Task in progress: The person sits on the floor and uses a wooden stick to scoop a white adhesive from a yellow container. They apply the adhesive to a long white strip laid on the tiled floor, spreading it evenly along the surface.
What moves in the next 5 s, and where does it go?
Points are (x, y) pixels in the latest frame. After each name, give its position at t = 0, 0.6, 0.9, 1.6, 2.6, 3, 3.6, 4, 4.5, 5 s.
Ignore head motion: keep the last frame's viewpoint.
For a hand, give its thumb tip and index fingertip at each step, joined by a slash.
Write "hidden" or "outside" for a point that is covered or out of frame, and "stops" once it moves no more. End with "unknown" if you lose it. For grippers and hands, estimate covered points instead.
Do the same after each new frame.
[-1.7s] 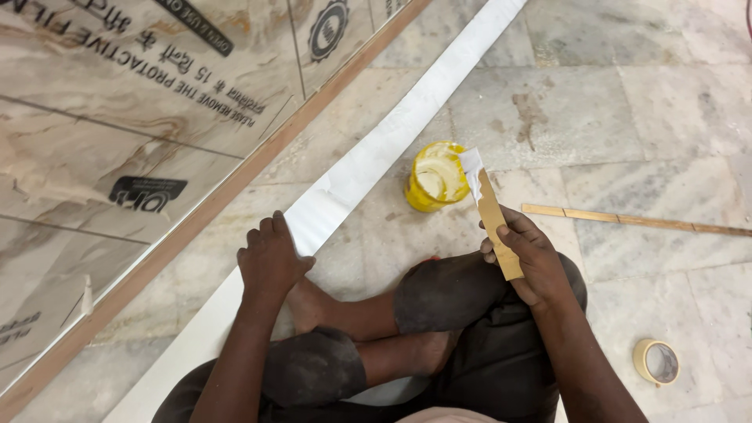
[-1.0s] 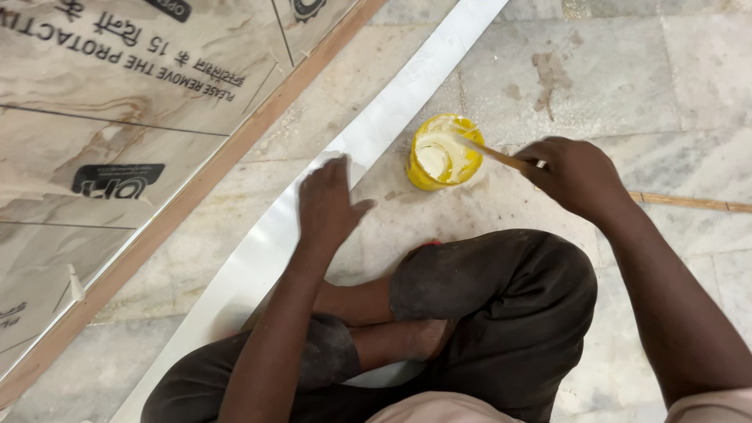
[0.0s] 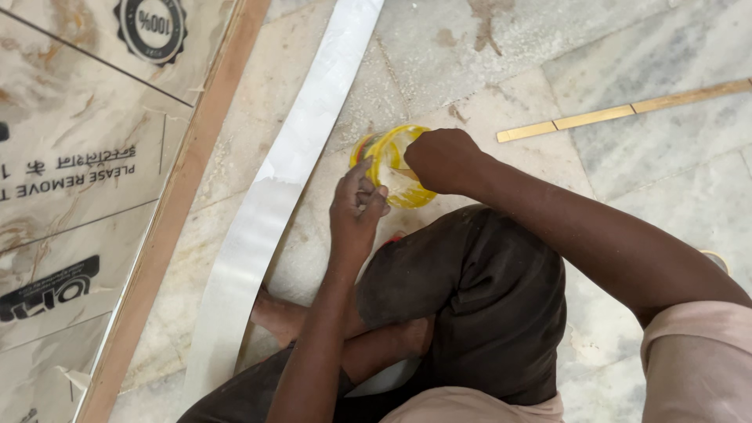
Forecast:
flat wooden spreader stick: (407, 172) (400, 154) (398, 165) (401, 157) (435, 136) (342, 192) (324, 208) (396, 159) (439, 129) (403, 133)
yellow adhesive container: (394, 165) (394, 151) (392, 148) (393, 140) (385, 135) (385, 135) (385, 135) (385, 135) (391, 132) (390, 142)
left hand: (385, 190)/(372, 161) (379, 192)/(360, 158) (384, 188)/(362, 159) (386, 180)/(363, 155) (275, 240)/(261, 222) (263, 296)/(209, 253) (279, 296)/(225, 249) (279, 267)/(232, 232) (368, 148)/(359, 131) (388, 178)/(367, 151)
right hand: (429, 168)/(429, 168) (418, 167)/(417, 165) (409, 163)/(403, 160) (403, 151)/(397, 149) (458, 145)/(446, 141) (360, 200)/(355, 190) (360, 216)/(336, 208) (416, 174)/(412, 160) (464, 131)/(463, 124) (422, 145)/(424, 145)

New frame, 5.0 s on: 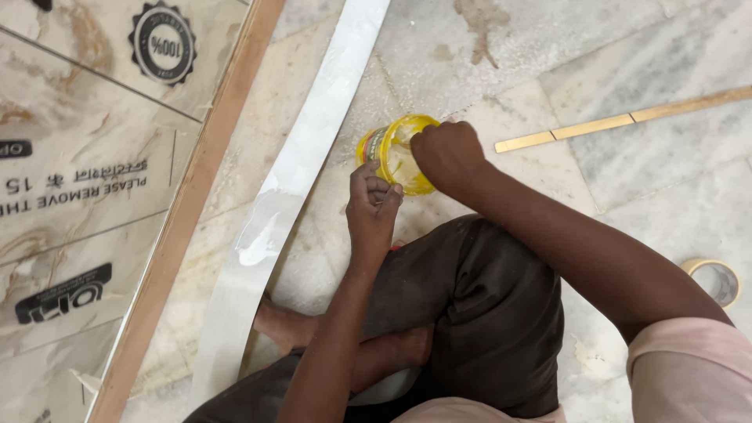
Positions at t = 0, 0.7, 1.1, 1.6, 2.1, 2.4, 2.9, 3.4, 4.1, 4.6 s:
flat wooden spreader stick: (412, 145) (410, 174) (409, 177) (429, 157) (449, 143) (426, 140) (332, 204) (349, 198) (447, 146) (390, 136)
yellow adhesive container: (402, 154) (403, 157) (402, 157) (400, 148) (387, 151) (387, 151) (387, 151) (387, 151) (385, 157) (377, 152)
left hand: (399, 188)/(379, 162) (404, 201)/(376, 166) (404, 200)/(375, 168) (395, 186)/(366, 158) (349, 192)/(338, 176) (263, 252)/(247, 233) (272, 304)/(223, 265) (259, 290)/(219, 262) (369, 168)/(358, 160) (379, 193)/(360, 183)
right hand: (431, 155)/(432, 156) (420, 169)/(419, 167) (414, 175)/(413, 171) (445, 158)/(441, 160) (465, 154)/(460, 147) (441, 164)/(441, 143) (350, 221)/(351, 206) (376, 210)/(371, 196) (472, 149)/(472, 135) (415, 156)/(414, 150)

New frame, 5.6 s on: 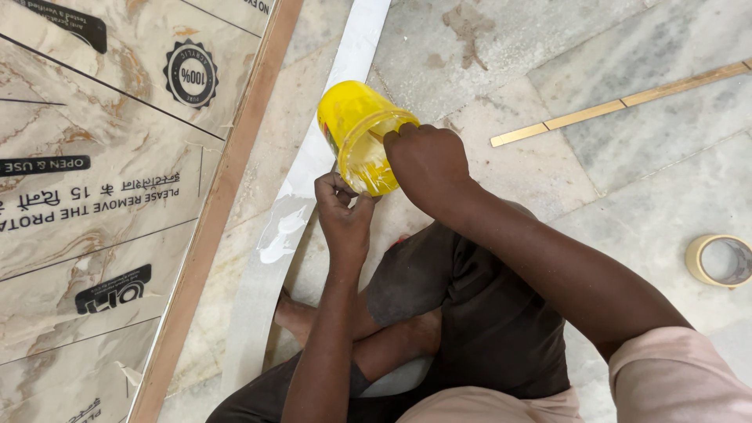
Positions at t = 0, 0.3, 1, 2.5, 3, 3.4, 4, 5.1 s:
flat wooden spreader stick: (380, 137) (383, 148) (386, 154) (426, 114) (398, 157) (295, 292) (322, 248) (318, 190)
yellow adhesive container: (365, 135) (367, 131) (363, 119) (378, 137) stops
long white strip: (296, 197) (296, 197) (296, 197) (296, 197) (305, 198) (286, 215) (285, 212) (266, 203)
left hand: (370, 191)/(349, 184) (374, 189)/(352, 180) (386, 183)/(361, 173) (304, 245)/(303, 233) (263, 329)/(230, 302) (287, 342)/(239, 297) (296, 329)/(244, 282) (275, 305)/(228, 269)
right hand: (406, 157)/(404, 150) (394, 150)/(395, 142) (389, 142)/(382, 138) (444, 133)/(443, 123) (415, 162)/(405, 155) (320, 296)/(304, 286) (351, 250)/(336, 245) (335, 208)/(327, 192)

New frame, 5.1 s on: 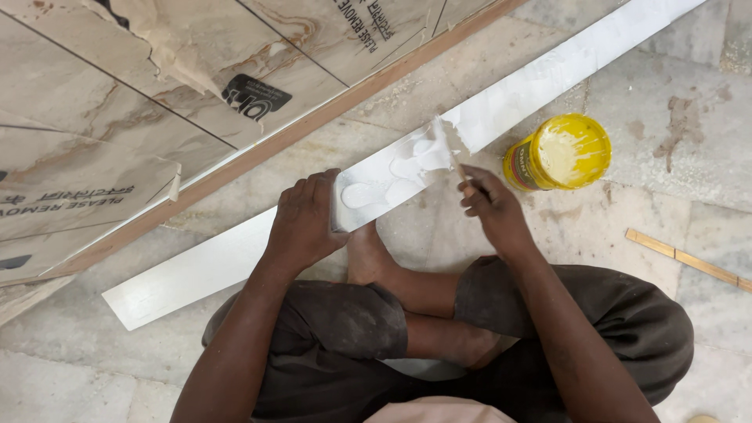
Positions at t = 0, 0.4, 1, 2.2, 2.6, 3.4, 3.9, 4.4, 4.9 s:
flat wooden spreader stick: (459, 162) (438, 158) (463, 179) (454, 191) (447, 173) (488, 170) (474, 161) (485, 169) (398, 210)
long white strip: (444, 143) (444, 138) (441, 140) (432, 147) (431, 148) (435, 151) (435, 148) (434, 149) (423, 154)
left hand: (346, 234)/(333, 171) (347, 236)/(336, 170) (349, 235)/(335, 167) (348, 231)/(336, 165) (350, 233)/(338, 165) (355, 234)/(339, 165) (355, 234)/(338, 167) (354, 237)/(337, 168) (356, 237)/(327, 155)
right hand: (465, 190)/(462, 170) (446, 184)/(443, 161) (465, 206)/(467, 183) (473, 216)/(466, 196) (461, 194)/(456, 176) (492, 192)/(492, 172) (481, 185)/(481, 163) (491, 194)/(490, 173) (408, 239)/(405, 215)

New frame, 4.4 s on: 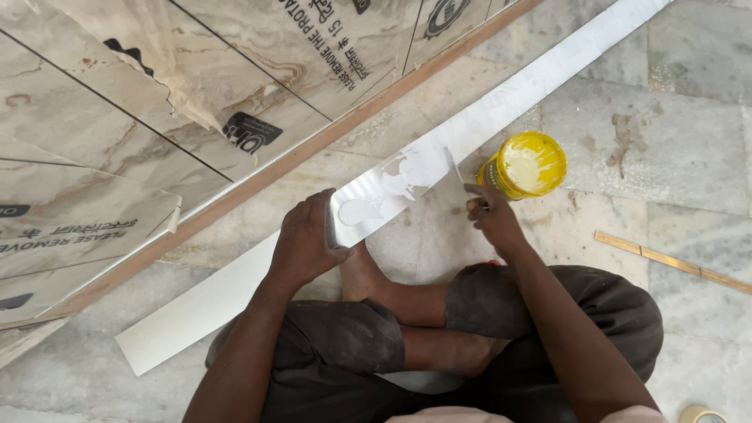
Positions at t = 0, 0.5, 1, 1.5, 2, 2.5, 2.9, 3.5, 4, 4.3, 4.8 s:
flat wooden spreader stick: (462, 183) (387, 224) (423, 195) (432, 185) (376, 209) (424, 193) (424, 202) (421, 215) (399, 210) (389, 208) (422, 184)
long white strip: (416, 166) (406, 171) (406, 171) (407, 170) (407, 171) (404, 172) (402, 175) (399, 183) stops
left hand: (347, 252)/(328, 189) (350, 252)/(318, 176) (349, 255)/(315, 182) (346, 254)/(315, 183) (347, 253)/(315, 184) (345, 248)/(313, 196) (345, 248)/(313, 195) (337, 269)/(306, 197) (326, 263)/(309, 212) (330, 264)/(310, 212) (328, 277)/(295, 210)
right hand: (469, 205)/(466, 187) (399, 250)/(394, 228) (433, 221)/(430, 198) (444, 206)/(437, 184) (403, 231)/(385, 211) (437, 207)/(430, 190) (427, 225)/(428, 202) (431, 235)/(427, 215) (412, 237)/(407, 214) (405, 233)/(396, 212) (431, 208)/(425, 187)

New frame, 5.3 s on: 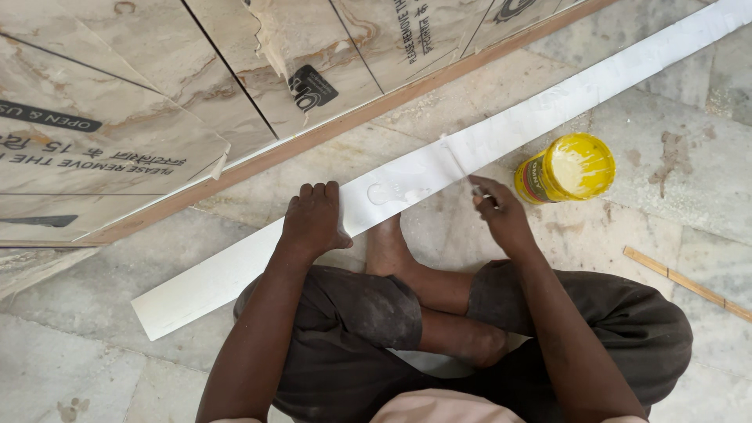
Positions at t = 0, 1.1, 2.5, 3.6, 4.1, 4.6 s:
flat wooden spreader stick: (468, 175) (442, 188) (400, 220) (428, 189) (390, 214) (392, 246)
left hand: (348, 246)/(332, 198) (342, 245)/(332, 189) (336, 242)/(319, 190) stops
right hand: (474, 202)/(471, 180) (448, 210)/(448, 188) (408, 243)/(404, 217) (433, 211)/(431, 190) (393, 227)/(388, 205) (408, 275)/(404, 247)

